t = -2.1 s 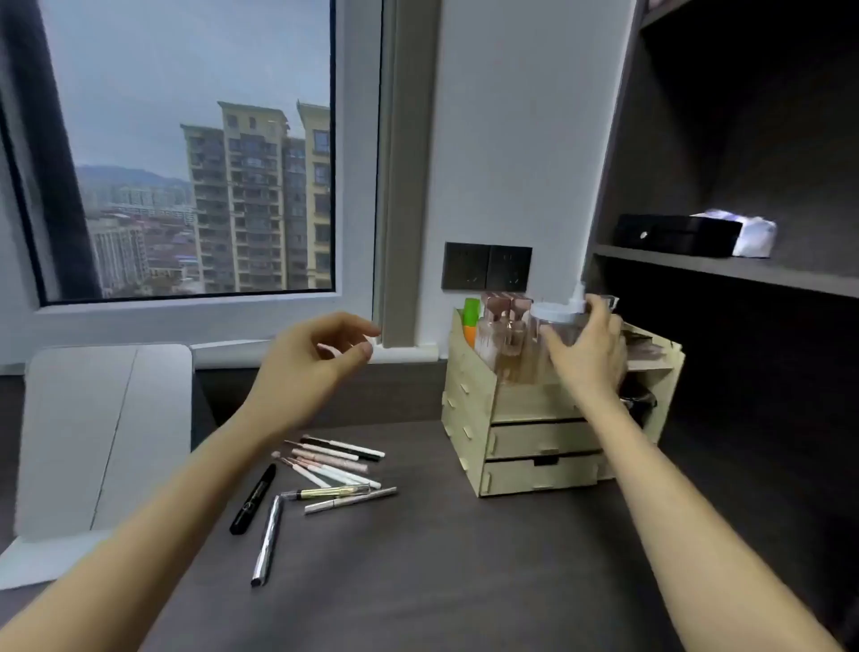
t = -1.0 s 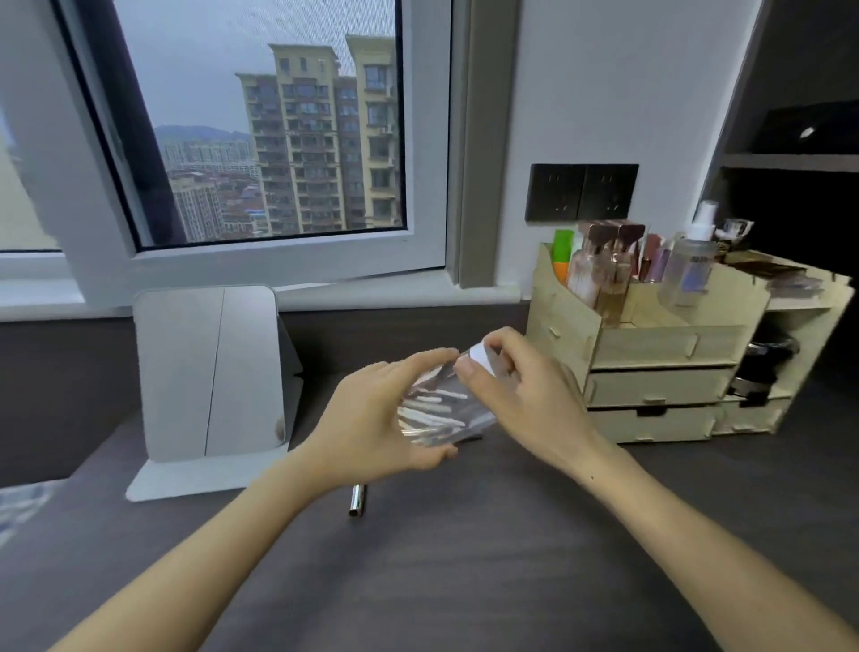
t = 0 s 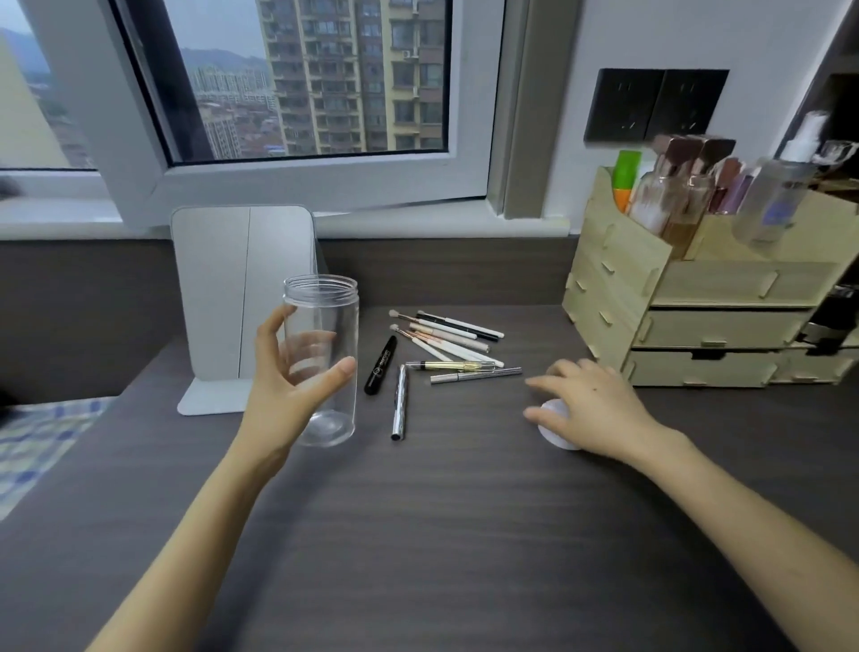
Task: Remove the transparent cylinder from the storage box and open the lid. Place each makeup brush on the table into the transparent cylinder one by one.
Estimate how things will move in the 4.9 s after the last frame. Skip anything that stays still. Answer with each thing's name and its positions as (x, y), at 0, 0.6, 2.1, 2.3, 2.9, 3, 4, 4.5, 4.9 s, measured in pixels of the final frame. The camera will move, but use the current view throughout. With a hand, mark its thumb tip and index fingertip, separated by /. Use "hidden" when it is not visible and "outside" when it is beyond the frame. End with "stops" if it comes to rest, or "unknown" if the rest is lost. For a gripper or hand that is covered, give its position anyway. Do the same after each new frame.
transparent cylinder jar: (322, 360) (338, 350) (345, 366) (346, 369) (368, 384) (368, 383) (368, 380) (355, 371) (347, 363)
white round lid: (561, 423) (542, 411) stops
gold makeup pen: (450, 366) (439, 332) (335, 390) (335, 391) hidden hidden (355, 391) (346, 385) (339, 376)
thick silver makeup pen: (400, 401) (400, 401) (402, 385) (422, 361) (366, 402) (366, 405) (364, 402) (347, 397) (340, 388)
thin silver makeup pencil: (476, 375) (476, 375) (476, 375) (476, 375) (476, 375) (476, 375) (383, 394) (354, 391) hidden
left hand: (354, 364)/(300, 302) (359, 385)/(311, 317) (350, 401)/(325, 334) (348, 404)/(329, 335) (360, 412)/(362, 348) (363, 412)/(363, 349) (365, 403)/(360, 343) (356, 396)/(344, 333) (344, 394)/(332, 326)
right hand: (524, 407)/(522, 375) (472, 330)/(474, 333) (429, 398)/(432, 395) (457, 373)/(446, 382) (401, 394)/(402, 397) (403, 391)/(396, 407) (407, 387)/(396, 377) (376, 373)/(379, 388) (457, 357)/(470, 357)

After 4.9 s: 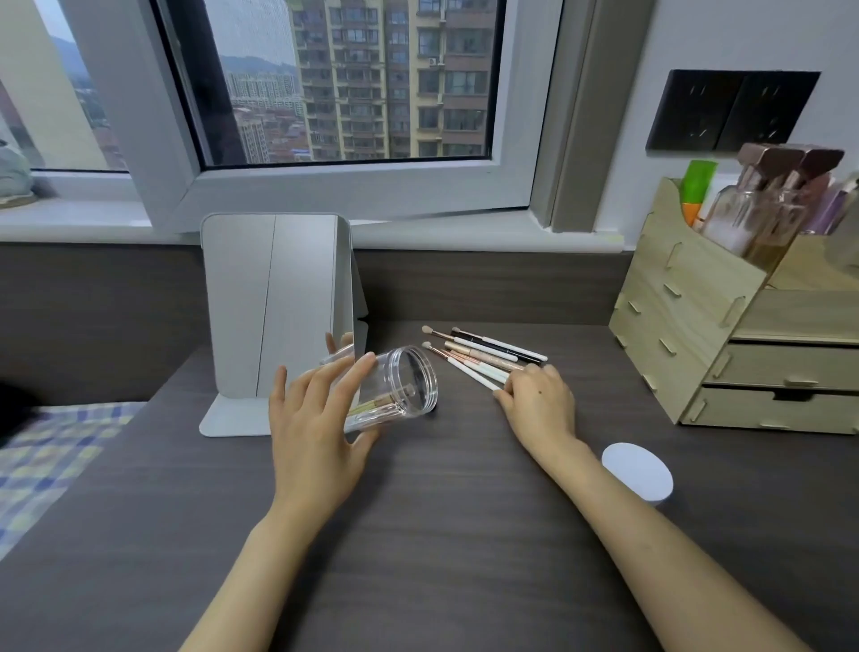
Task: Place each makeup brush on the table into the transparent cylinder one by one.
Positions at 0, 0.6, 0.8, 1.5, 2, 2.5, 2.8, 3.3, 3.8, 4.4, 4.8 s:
transparent cylinder jar: (383, 389) (378, 380) (393, 389) (377, 380) (356, 374) (375, 379) (374, 381) (382, 384) (386, 385) (395, 391) (372, 375)
white brush with rose-gold ferrule: (483, 370) (550, 293) (493, 305) (380, 397) (355, 393) hidden hidden hidden hidden hidden hidden
thick black makeup pen: (414, 373) (414, 373) (414, 373) (414, 373) (414, 370) (414, 327) (364, 394) (367, 412) (367, 416) (374, 422) (350, 419)
white brush with taupe bristles: (513, 381) (513, 381) (513, 381) (513, 381) (513, 381) (502, 374) (496, 371) (489, 367) (553, 322) (390, 408) (365, 395)
white fine-tipped brush: (464, 368) (464, 368) (464, 368) (464, 368) (464, 368) (464, 368) (464, 368) (464, 368) (464, 368) (464, 368) (395, 448)
left hand: (377, 422)/(369, 349) (376, 420)/(351, 347) (395, 434)/(373, 355) (381, 430)/(351, 350) (367, 417)/(332, 341) (379, 411)/(353, 342) (380, 410)/(353, 342) (380, 414)/(357, 347) (379, 420)/(364, 347) (398, 419)/(375, 355) (388, 405)/(342, 339)
right hand: (497, 382)/(511, 382) (556, 378)/(544, 379) (504, 367)/(483, 347) (422, 332)/(415, 343) (421, 383)/(432, 383) (402, 337)/(402, 336) (410, 371)/(407, 351) (522, 372)/(521, 377) (522, 353)/(523, 349) (475, 355)/(462, 380) (374, 407)/(408, 418)

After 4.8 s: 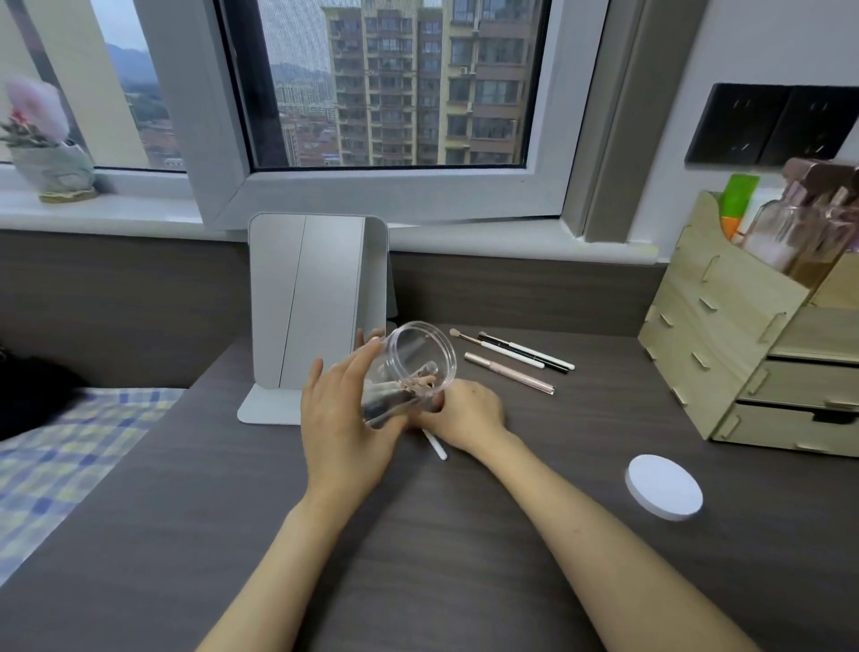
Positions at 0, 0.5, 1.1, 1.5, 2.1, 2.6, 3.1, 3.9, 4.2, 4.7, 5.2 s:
transparent cylinder jar: (405, 372) (399, 371) (436, 389) (417, 362) (457, 380) (442, 376) (428, 366) (438, 370) stops
thick black makeup pen: (389, 410) (384, 401) (416, 417) (426, 413) (439, 408) hidden hidden hidden hidden hidden hidden
white fine-tipped brush: (432, 440) (507, 364) (469, 397) (448, 369) (491, 375) hidden hidden hidden hidden hidden hidden
pale pink makeup pen: (509, 372) (509, 372) (509, 372) (470, 414) (628, 288) (482, 370) (423, 380) (425, 383) (430, 387) (422, 380) (421, 380)
white brush with fluffy pink tip: (498, 350) (498, 350) (498, 350) (498, 350) (498, 350) (497, 348) (497, 347) (560, 302) (476, 346) (441, 368) (441, 371)
thin black makeup pencil: (523, 355) (523, 355) (523, 355) (523, 355) (523, 355) (523, 355) (523, 355) (523, 355) (510, 365) (496, 375) (527, 309)
left hand: (418, 402)/(379, 336) (413, 404)/(376, 336) (434, 416)/(418, 351) (435, 392)/(393, 332) (461, 414)/(442, 342) (451, 410)/(429, 339) (437, 404)/(408, 333) (443, 401)/(418, 336) (449, 404)/(424, 340) (437, 400)/(413, 335) (438, 403)/(416, 336)
right hand: (403, 404)/(434, 417) (505, 363)/(502, 375) (505, 356)/(494, 367) (458, 408)/(476, 407) (566, 292)/(563, 310) (462, 356)/(459, 374) (511, 355)/(512, 344) (530, 313)/(548, 301) (477, 340)/(472, 339) (503, 375)/(517, 367) (526, 313)/(517, 310)

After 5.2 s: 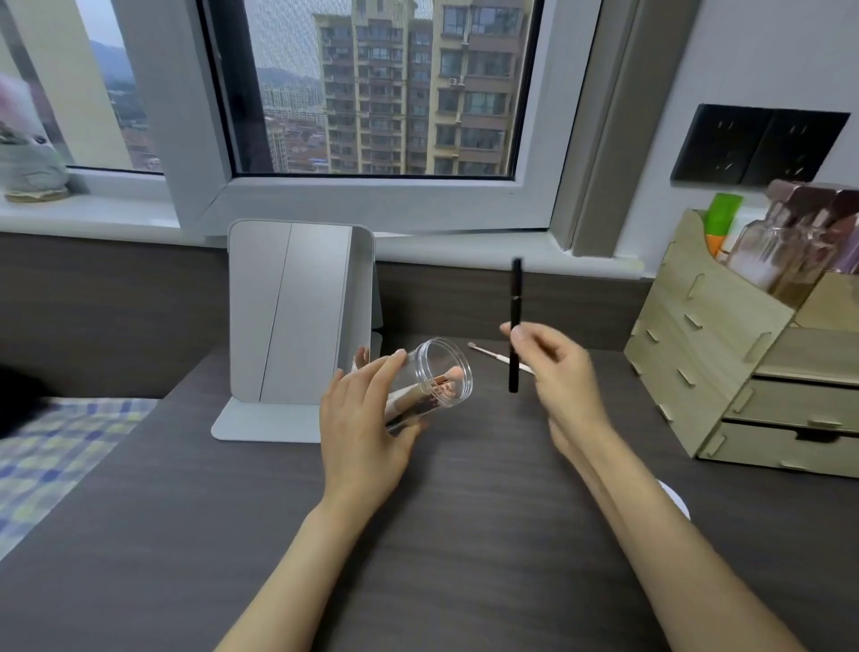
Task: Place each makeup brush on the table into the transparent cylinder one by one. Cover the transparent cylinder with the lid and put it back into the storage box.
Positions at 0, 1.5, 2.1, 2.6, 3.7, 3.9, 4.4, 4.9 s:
transparent cylinder jar: (421, 384) (422, 382) (432, 384) (449, 396) (483, 457) (508, 442) (499, 440) (672, 359)
white round lid: (674, 501) hidden hidden (642, 502) (579, 429) (602, 439) (585, 432) (806, 309)
thick black makeup pen: hidden hidden hidden hidden (493, 458) (513, 462) (505, 461) (671, 382)
pale pink makeup pen: (405, 402) (407, 399) (412, 409) (429, 415) (489, 446) (492, 441) (500, 427) (640, 372)
white brush with fluffy pink tip: (427, 387) (430, 388) (444, 393) (457, 397) hidden hidden hidden hidden
thin black makeup pencil: (515, 325) (429, 391) (438, 396) (447, 412) hidden hidden hidden hidden
white brush with small tip: (503, 359) (490, 359) (479, 346) (458, 394) hidden hidden hidden hidden
left hand: (424, 420)/(401, 351) (422, 420)/(400, 350) (448, 430)/(407, 348) (449, 447)/(428, 364) (522, 504)/(524, 390) (526, 495)/(531, 385) (520, 493)/(525, 382) (659, 448)/(638, 294)
right hand: (514, 329)/(505, 326) (516, 365)/(511, 362) (472, 336)/(466, 335) (608, 522)/(613, 450) (554, 440)/(535, 371) (561, 368)/(553, 405) (556, 443)/(535, 377) (711, 315)/(745, 260)

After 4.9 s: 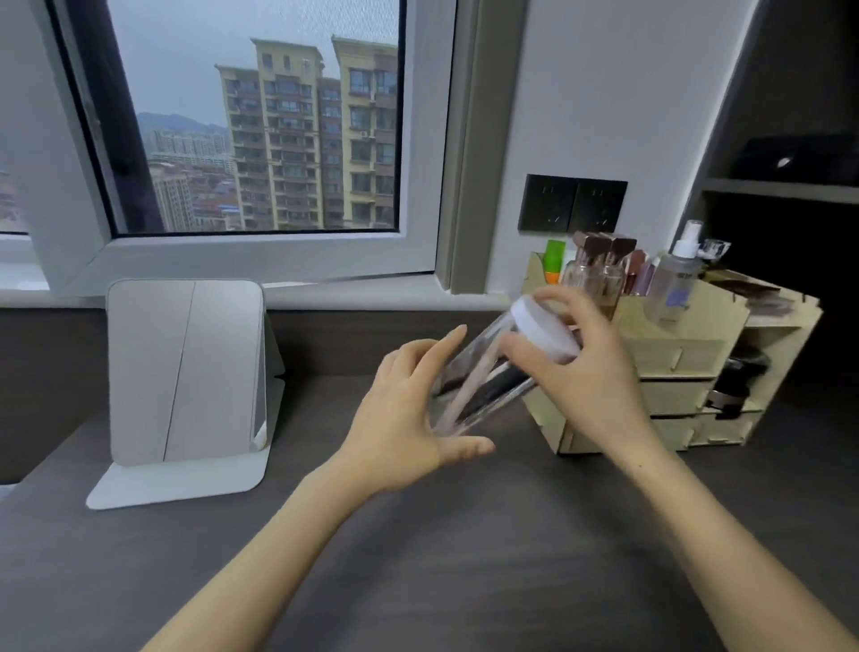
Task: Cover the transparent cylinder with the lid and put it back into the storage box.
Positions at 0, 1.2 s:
transparent cylinder jar: (490, 372) (648, 302)
white round lid: (545, 328) (652, 253)
pale pink makeup pen: (470, 384) (632, 313)
left hand: (492, 444)/(465, 325) (483, 361)/(485, 345)
right hand: (505, 337)/(525, 296) (625, 264)/(651, 246)

